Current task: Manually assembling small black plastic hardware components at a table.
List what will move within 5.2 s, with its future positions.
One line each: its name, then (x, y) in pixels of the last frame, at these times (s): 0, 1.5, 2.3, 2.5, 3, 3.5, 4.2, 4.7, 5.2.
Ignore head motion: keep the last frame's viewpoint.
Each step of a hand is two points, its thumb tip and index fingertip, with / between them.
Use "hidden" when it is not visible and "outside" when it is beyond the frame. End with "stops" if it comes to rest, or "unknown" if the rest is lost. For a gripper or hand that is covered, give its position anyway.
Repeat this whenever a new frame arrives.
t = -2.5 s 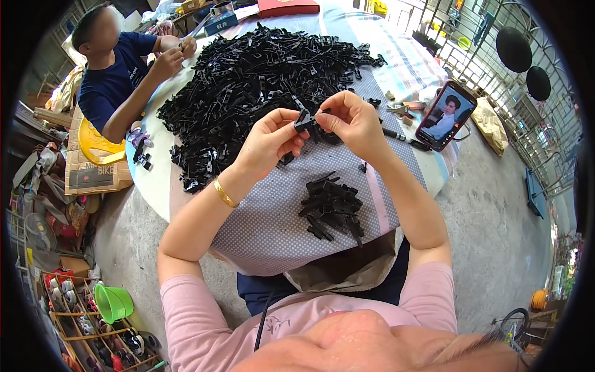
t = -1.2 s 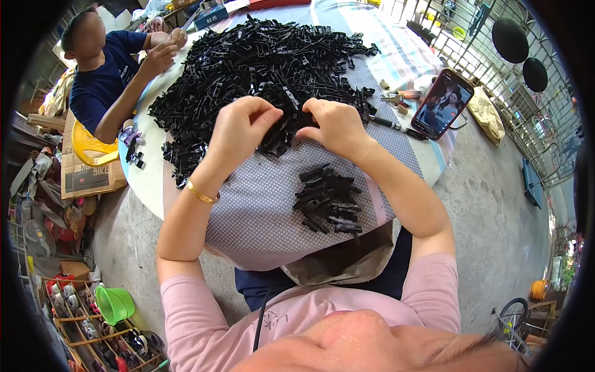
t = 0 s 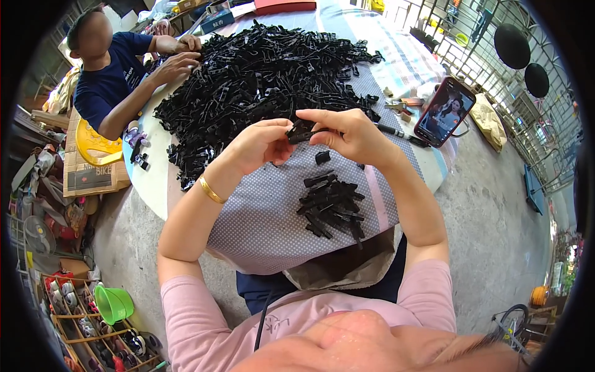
black plastic clip: (301, 132) (310, 120) (319, 132) (327, 186) hidden hidden hidden hidden hidden
black plastic clip: hidden hidden hidden hidden (335, 131) (327, 103) (322, 112) (299, 124) (304, 120)
left hand: (284, 125)/(295, 129) (304, 136)/(303, 116) (304, 141)/(308, 127) (326, 188)/(328, 179) (320, 144)/(323, 135) (293, 112)/(295, 106) (287, 109)/(289, 109) (283, 109)/(291, 115) (295, 121)/(298, 115)
right hand: (313, 140)/(299, 118) (313, 130)/(309, 105) (332, 106)/(321, 93) (350, 100)/(347, 96) (342, 135)/(342, 124) (325, 104)/(321, 94) (319, 109)/(314, 103) (309, 129)/(301, 115) (311, 127)/(304, 105)

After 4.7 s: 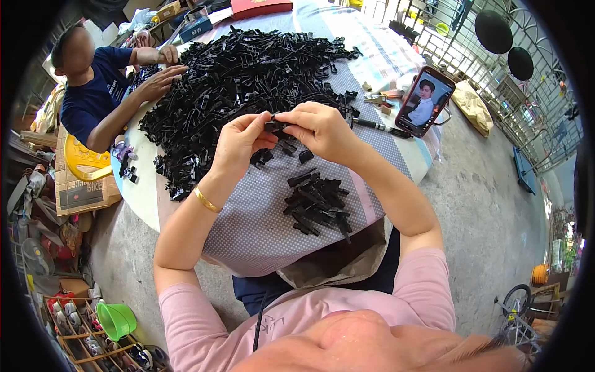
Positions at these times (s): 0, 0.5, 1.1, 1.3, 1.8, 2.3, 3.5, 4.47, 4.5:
black plastic clip: (277, 126) (281, 122) (304, 142) (315, 185) hidden hidden hidden hidden hidden
black plastic clip: hidden hidden hidden hidden (308, 123) (284, 123) (309, 146) hidden hidden
left hand: (260, 113)/(269, 118) (272, 123)/(275, 117) (293, 154)/(296, 142) (303, 181)/(307, 173) (285, 148)/(285, 141) (265, 119)/(273, 120) (294, 158)/(298, 144) (279, 120)/(286, 123) (276, 118)/(284, 121)
right hand: (286, 131)/(277, 118) (288, 128)/(280, 108) (318, 116)/(310, 112) (330, 136)/(329, 128) (320, 129)/(314, 117) (290, 122)/(290, 111) (317, 105)/(306, 104) (311, 111)/(302, 95) (310, 113)/(301, 97)

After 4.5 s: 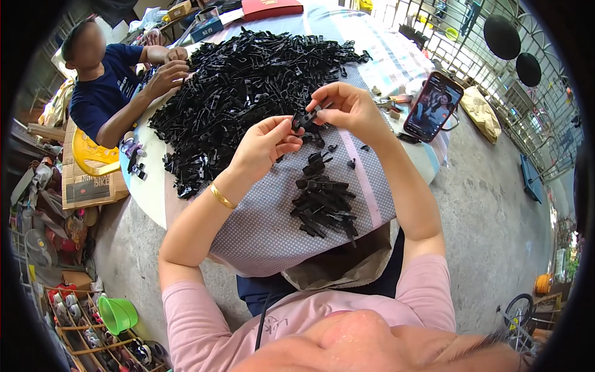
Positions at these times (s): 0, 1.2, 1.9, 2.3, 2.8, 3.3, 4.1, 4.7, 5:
black plastic clip: hidden hidden hidden (317, 137) (307, 117) (285, 127) (296, 125) (325, 180) hidden
left hand: (286, 120)/(294, 123) (290, 137)/(292, 123) (307, 152)/(313, 142) (301, 151)/(301, 141) (293, 137)/(286, 111) (292, 135)/(289, 117) (284, 129)/(287, 106) (312, 176)/(323, 162) (301, 141)/(299, 133)
right hand: (320, 115)/(311, 100) (302, 140)/(301, 120) (319, 138)/(316, 134) (321, 142)/(318, 131) (317, 113)/(315, 102) (293, 129)/(289, 122) (295, 137)/(291, 113) (335, 93)/(324, 97) (334, 127)/(333, 121)

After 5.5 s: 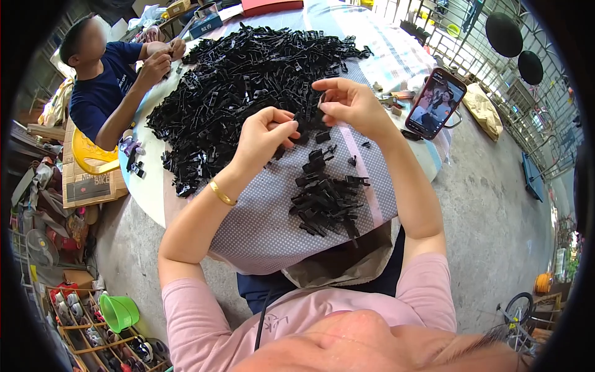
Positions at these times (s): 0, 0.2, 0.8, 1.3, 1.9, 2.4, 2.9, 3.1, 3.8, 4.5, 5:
black plastic clip: (321, 101) (299, 121) (299, 122) (310, 130) hidden hidden hidden hidden hidden hidden hidden
black plastic clip: hidden hidden hidden hidden hidden hidden (318, 103) (296, 122) (285, 126) (304, 122) hidden
left hand: (293, 122)/(290, 123) (283, 117)/(287, 119) (288, 127)/(289, 119) (300, 146)/(303, 130) (302, 145)/(300, 136) (292, 130)/(290, 122) (290, 125)/(290, 115) (281, 120)/(288, 123) (271, 112)/(280, 121) (293, 133)/(296, 120) (313, 147)/(320, 140)
right hand: (322, 109)/(316, 95) (309, 118)/(302, 107) (300, 127)/(297, 109) (319, 124)/(309, 117) (330, 116)/(334, 109) (342, 106)/(338, 101) (315, 114)/(316, 102) (306, 127)/(308, 114) (298, 135)/(291, 123) (305, 136)/(303, 113) (327, 122)/(324, 112)

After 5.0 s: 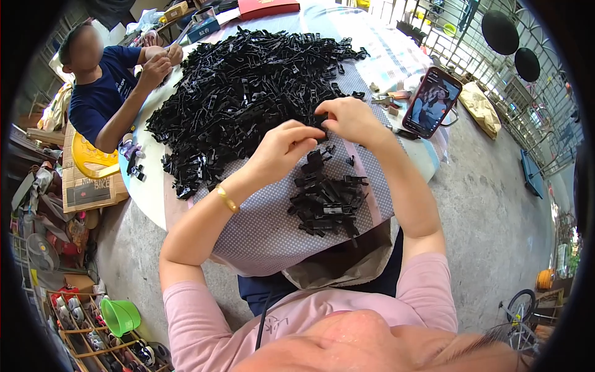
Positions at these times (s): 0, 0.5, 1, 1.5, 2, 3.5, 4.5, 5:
black plastic clip: hidden (313, 125) (300, 117) (285, 120) (287, 126) (297, 125) hidden hidden
left hand: (311, 147)/(317, 141) (307, 142)/(313, 131) (284, 121)/(289, 113) (277, 119)/(285, 115) (277, 125)/(286, 117) (282, 132)/(285, 111) (296, 147)/(303, 132) (295, 134)/(284, 128)
right hand: (324, 122)/(321, 113) (314, 123)/(323, 115) (304, 116)/(302, 106) (308, 105)/(297, 107) (291, 120)/(291, 123) (319, 96)/(302, 95) (317, 133)/(313, 128) (311, 106)/(312, 92)

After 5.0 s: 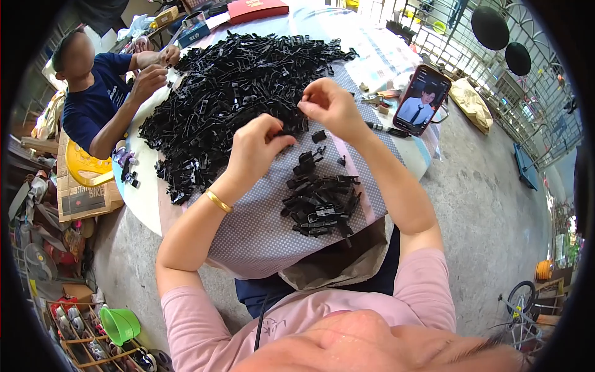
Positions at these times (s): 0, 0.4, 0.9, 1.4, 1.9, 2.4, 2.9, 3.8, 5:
black plastic clip: (302, 104) (277, 129) (278, 120) (282, 125) (301, 153) hidden hidden hidden hidden
black plastic clip: hidden hidden hidden hidden hidden (279, 136) (280, 135) (275, 120) hidden
left hand: (286, 137)/(275, 131) (264, 117)/(270, 121) (264, 118)/(272, 117) (272, 128)/(275, 120) (293, 166)/(298, 149) (271, 124)/(283, 131) (279, 142)/(283, 124) (262, 128)/(269, 110) (288, 151)/(294, 143)
right hand: (301, 108)/(302, 94) (285, 130)/(282, 122) (286, 126)/(286, 117) (282, 137)/(275, 116) (314, 107)/(306, 108) (287, 137)/(284, 129) (302, 111)/(299, 104) (283, 125)/(278, 113) (310, 133)/(299, 129)

